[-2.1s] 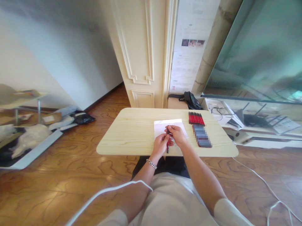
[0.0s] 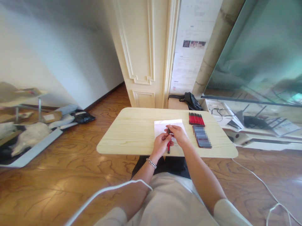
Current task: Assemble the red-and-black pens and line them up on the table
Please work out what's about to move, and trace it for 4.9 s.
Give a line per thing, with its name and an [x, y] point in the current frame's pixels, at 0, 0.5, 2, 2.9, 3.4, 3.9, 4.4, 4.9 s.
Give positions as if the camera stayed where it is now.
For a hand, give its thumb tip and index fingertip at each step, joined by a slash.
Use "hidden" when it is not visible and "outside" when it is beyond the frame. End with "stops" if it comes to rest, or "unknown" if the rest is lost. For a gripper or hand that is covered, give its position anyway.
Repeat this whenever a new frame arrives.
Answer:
black pen grip section: [169, 131] [169, 131] [173, 122] [168, 130] stops
thin ink refill: hidden hidden [168, 130] hidden hidden [169, 131] [172, 125] [172, 130]
right hand: [169, 126]/[167, 128] [170, 127]/[167, 128] [172, 117]/[172, 117] [167, 127]/[167, 130] [171, 128]/[172, 129] [172, 126]/[171, 129] [173, 121]/[171, 123] [172, 129]/[174, 131]

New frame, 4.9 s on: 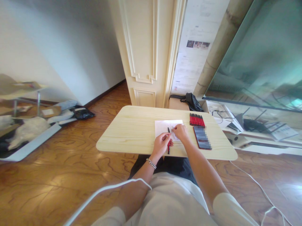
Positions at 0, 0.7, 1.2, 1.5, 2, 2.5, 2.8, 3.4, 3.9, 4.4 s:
red pen barrel: [169, 146] [168, 145] [170, 146] [169, 144] [169, 144] [170, 144] [171, 143] [181, 129] [179, 130] [179, 131]
left hand: [171, 135]/[172, 134] [171, 134]/[167, 132] [172, 135]/[170, 133] [170, 134]/[168, 132] [170, 136]/[168, 133] [170, 136]/[169, 134] [170, 135]/[169, 134] [166, 137]/[166, 135] [164, 139]/[165, 137] [165, 134]/[165, 134]
right hand: [173, 130]/[174, 131] [171, 136]/[170, 141] [173, 135]/[171, 134] [176, 127]/[177, 126] [177, 130]/[176, 127] [178, 129]/[176, 128] [171, 142]/[171, 141] [181, 131]/[181, 130] [179, 130]/[180, 131] [187, 131]/[184, 133]

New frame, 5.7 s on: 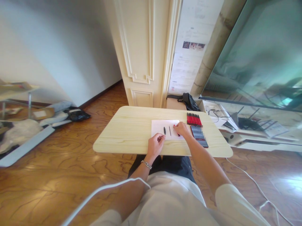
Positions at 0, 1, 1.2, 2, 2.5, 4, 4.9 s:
red pen barrel: [176, 130] [164, 134] stops
small pen spring: hidden hidden [175, 128] [171, 127] [169, 128] hidden hidden
right hand: [175, 127]/[178, 130] [174, 128]/[171, 127] [177, 128]/[175, 127] [173, 128]/[171, 127] [172, 129]/[169, 129] [170, 128]/[172, 129] [169, 124]/[169, 125]

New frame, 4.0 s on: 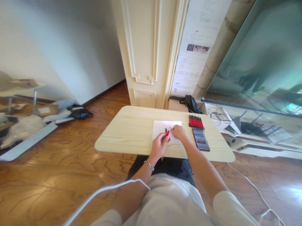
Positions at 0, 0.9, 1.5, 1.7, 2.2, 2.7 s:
thin ink refill: [171, 131] [171, 127] [171, 128] [169, 126] stops
right hand: [172, 129]/[173, 131] [172, 126]/[171, 127] [171, 130]/[170, 131] [171, 128]/[170, 128] [169, 131]/[168, 131] [167, 132]/[167, 132]

